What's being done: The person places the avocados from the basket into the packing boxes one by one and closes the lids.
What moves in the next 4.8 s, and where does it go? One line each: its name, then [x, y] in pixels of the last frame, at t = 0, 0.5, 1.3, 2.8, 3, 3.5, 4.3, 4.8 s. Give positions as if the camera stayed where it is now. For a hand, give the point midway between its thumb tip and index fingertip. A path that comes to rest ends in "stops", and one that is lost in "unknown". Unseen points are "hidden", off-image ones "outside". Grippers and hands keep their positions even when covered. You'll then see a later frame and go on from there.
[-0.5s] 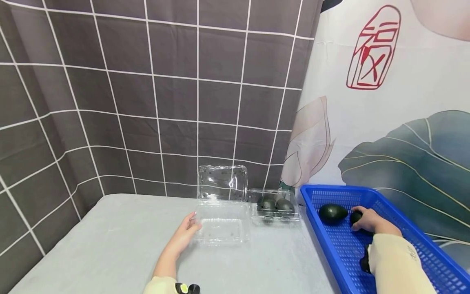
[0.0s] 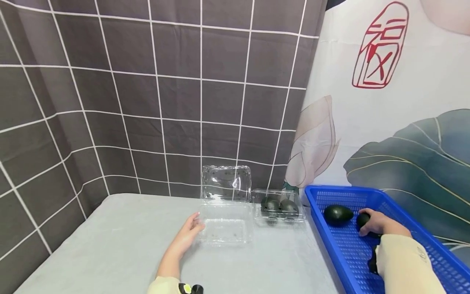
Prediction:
dark green avocado: hidden [362, 211] [342, 185] [291, 183] [289, 184] [282, 186] [264, 191] [259, 194]

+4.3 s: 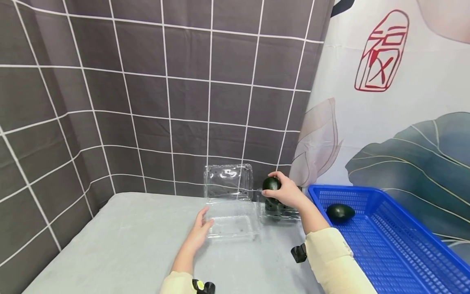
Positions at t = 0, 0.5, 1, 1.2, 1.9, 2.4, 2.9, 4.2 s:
dark green avocado: [272, 189] [266, 192] [257, 195] [255, 197] [248, 205] [245, 211] [243, 216] [241, 219]
right hand: [269, 184] [263, 187] [254, 190] [251, 191] [244, 199] [240, 206] [237, 214] [235, 219]

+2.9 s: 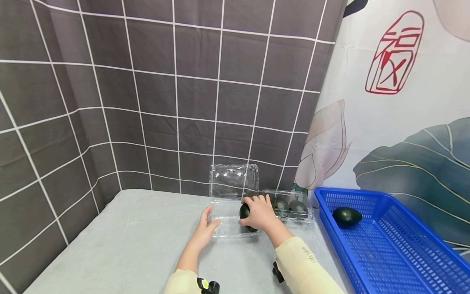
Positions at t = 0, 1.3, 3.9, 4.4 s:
dark green avocado: [347, 216] [347, 216] [345, 216] [324, 190]
right hand: [242, 214] [240, 219] [343, 214] [321, 190]

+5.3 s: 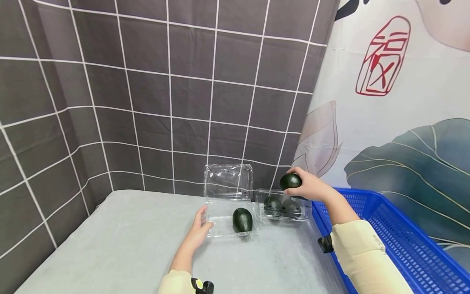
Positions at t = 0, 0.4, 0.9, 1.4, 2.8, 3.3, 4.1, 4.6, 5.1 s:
dark green avocado: [293, 184] [286, 183] [278, 184] [269, 185] [247, 191] [241, 193] [234, 195] [229, 197] [226, 199]
right hand: [290, 183] [284, 183] [276, 184] [266, 184] [243, 190] [237, 191] [230, 193] [225, 194] [222, 194]

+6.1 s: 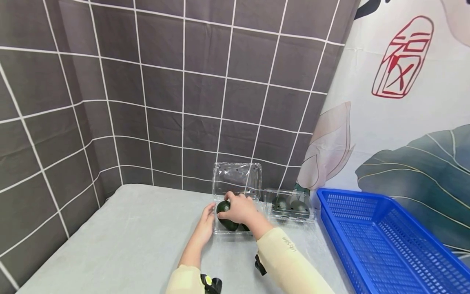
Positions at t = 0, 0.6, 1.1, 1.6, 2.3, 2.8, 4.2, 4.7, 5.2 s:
clear plastic clamshell box: [237, 208] [237, 208] [237, 208] [237, 208] [237, 208] [237, 208] hidden [240, 217] [239, 218]
left hand: [216, 209] [216, 209] [216, 210] [216, 210] [215, 209] [212, 196] unknown
right hand: [224, 209] [223, 216] [225, 208] [259, 198] [268, 229] stops

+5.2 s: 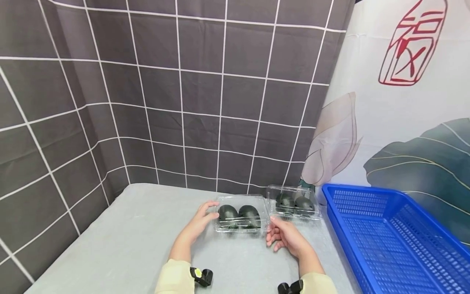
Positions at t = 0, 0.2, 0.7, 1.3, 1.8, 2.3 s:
left hand: [221, 210] [221, 211] [219, 230] [219, 234] [217, 219] unknown

